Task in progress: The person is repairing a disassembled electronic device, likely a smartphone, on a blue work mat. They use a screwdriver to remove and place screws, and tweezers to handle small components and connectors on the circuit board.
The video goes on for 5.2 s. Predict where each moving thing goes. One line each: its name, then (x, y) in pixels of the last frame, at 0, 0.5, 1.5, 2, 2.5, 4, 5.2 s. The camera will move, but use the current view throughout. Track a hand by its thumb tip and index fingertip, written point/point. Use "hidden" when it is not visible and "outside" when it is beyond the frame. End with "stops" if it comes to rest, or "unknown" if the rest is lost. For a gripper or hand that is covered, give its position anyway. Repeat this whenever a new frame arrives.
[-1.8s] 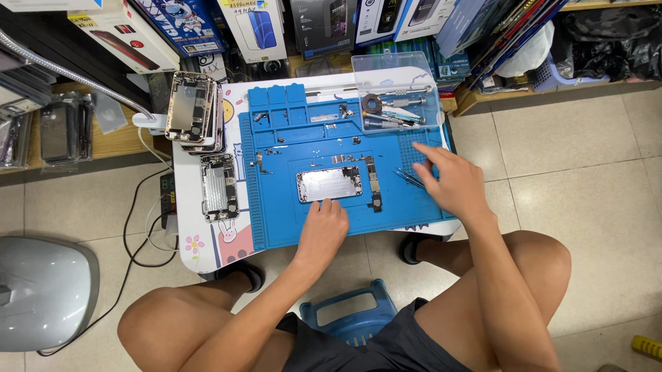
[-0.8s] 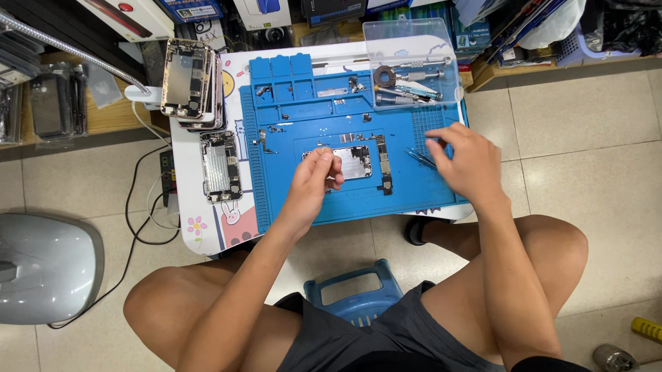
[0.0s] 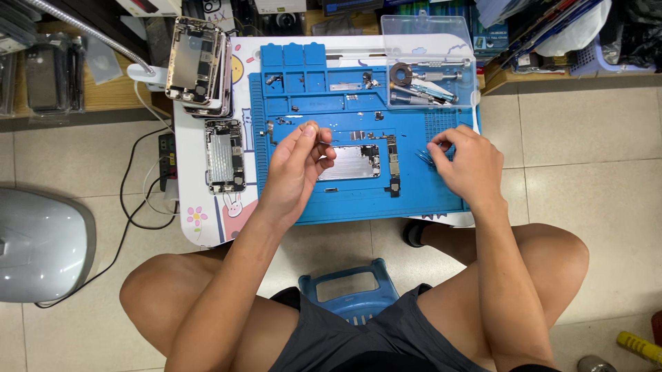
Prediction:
light blue precision screwdriver: (432, 89) (424, 86) (448, 131) (455, 145) (423, 153) (427, 143) (400, 150)
left hand: (309, 129)/(319, 134) (288, 128)/(301, 134) (343, 143)/(354, 147) (361, 145)/(374, 148) (360, 144)/(372, 148) (375, 193)/(370, 168) (388, 196)/(375, 164)
right hand: (433, 146)/(434, 146) (444, 94)/(443, 92) (436, 137)/(436, 129) (430, 140)/(433, 140) (393, 150)/(400, 149) (405, 140)/(406, 144) (385, 150)/(389, 151)

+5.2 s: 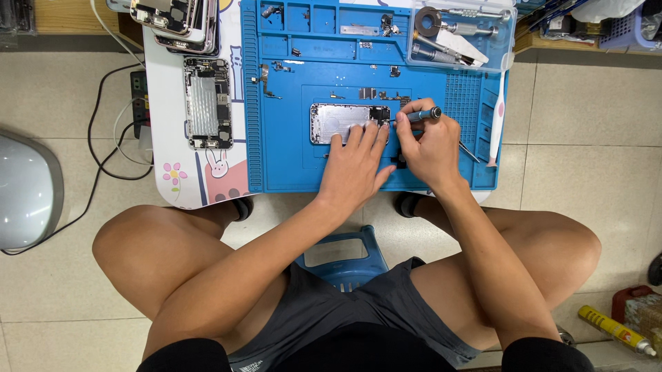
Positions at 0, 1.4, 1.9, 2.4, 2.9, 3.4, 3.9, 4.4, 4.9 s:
light blue precision screwdriver: (417, 117) (407, 111) (400, 114) stops
right hand: (400, 114)/(404, 116) (391, 112)/(407, 90) (401, 104)/(399, 102) (402, 111)/(408, 115) (398, 110)/(407, 112) (401, 114)/(408, 116) (400, 112)/(407, 115) (402, 110)/(409, 117) (402, 114)/(404, 113)

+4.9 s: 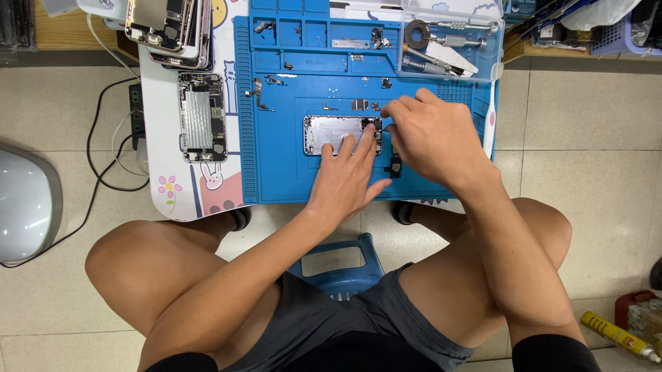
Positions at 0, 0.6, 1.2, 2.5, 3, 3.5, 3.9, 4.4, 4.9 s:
light blue precision screwdriver: (390, 124) (390, 120) (391, 123) (400, 119) (439, 103) (489, 43) (536, 60) (508, 117) (492, 119)
left hand: (391, 181)/(372, 139) (391, 182)/(373, 140) (390, 181)/(373, 140) (389, 175)/(375, 137) (389, 172)/(376, 136) (393, 169)/(378, 129) (393, 171)/(377, 128) (390, 168)/(379, 134) (386, 165)/(379, 135)
right hand: (394, 124)/(397, 124) (393, 123)/(396, 121) (398, 121)/(401, 125) (400, 119)/(402, 116) (435, 96)/(430, 94) (492, 41)/(484, 35) (530, 56)/(532, 50) (503, 111)/(508, 104) (486, 114)/(490, 107)

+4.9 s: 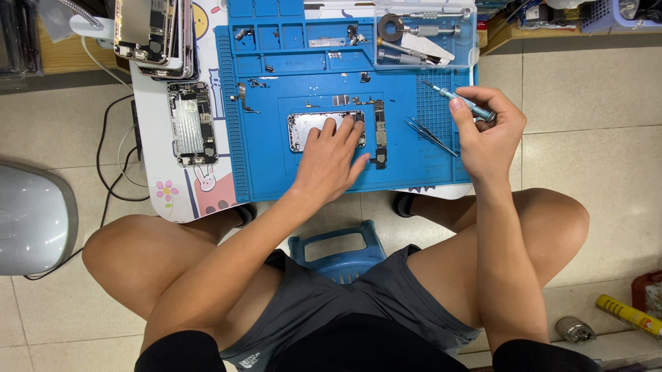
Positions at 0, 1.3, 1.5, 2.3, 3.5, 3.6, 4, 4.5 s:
light blue precision screwdriver: (461, 101) (382, 114) (375, 118) (369, 111) (428, 89) (440, 86) (433, 99) (428, 105)
right hand: (455, 97)/(459, 90) (370, 112)/(374, 114) (365, 116)/(364, 120) (365, 114)/(362, 118) (410, 83)/(408, 90) (422, 78)/(417, 85) (419, 92)/(414, 95) (409, 101)/(408, 105)

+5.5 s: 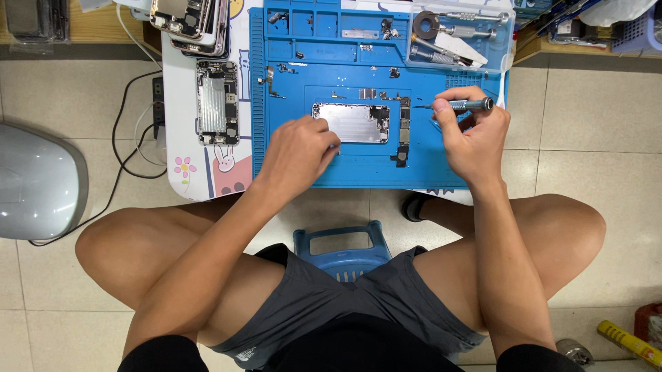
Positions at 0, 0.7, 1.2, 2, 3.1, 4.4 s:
light blue precision screwdriver: (459, 104) (453, 108) (446, 110) (473, 124) (450, 121) (464, 126)
left hand: (331, 148)/(332, 148) (359, 162)/(358, 166) (360, 162)/(362, 161) (378, 109)/(391, 111) (382, 111)/(395, 110) (400, 130)/(399, 115)
right hand: (438, 97)/(436, 100) (431, 102)/(431, 104) (424, 103)/(424, 105) (452, 119)/(448, 116) (423, 115)/(427, 116) (445, 120)/(440, 123)

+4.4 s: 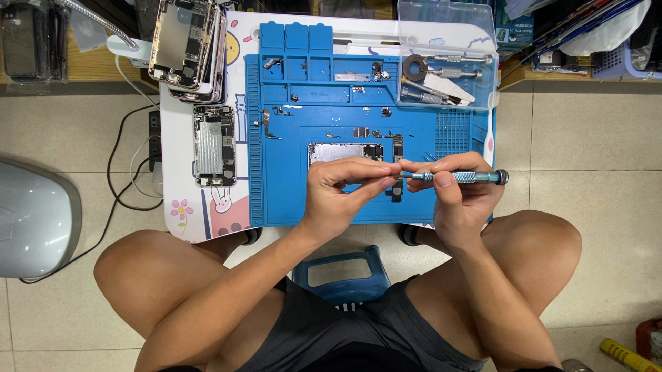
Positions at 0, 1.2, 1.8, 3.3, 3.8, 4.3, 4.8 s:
light blue precision screwdriver: (455, 177) (454, 172) (455, 172) (430, 164) (408, 168) (405, 165) (403, 166)
left hand: (394, 181)/(392, 168) (395, 179)/(397, 165) (395, 177)/(399, 167) (378, 194)/(369, 172) (378, 199)/(369, 170) stops
right hand: (437, 172)/(432, 171) (434, 166)/(432, 167) (436, 168)/(434, 169) (413, 156)/(414, 158) (392, 162)/(396, 164) stops

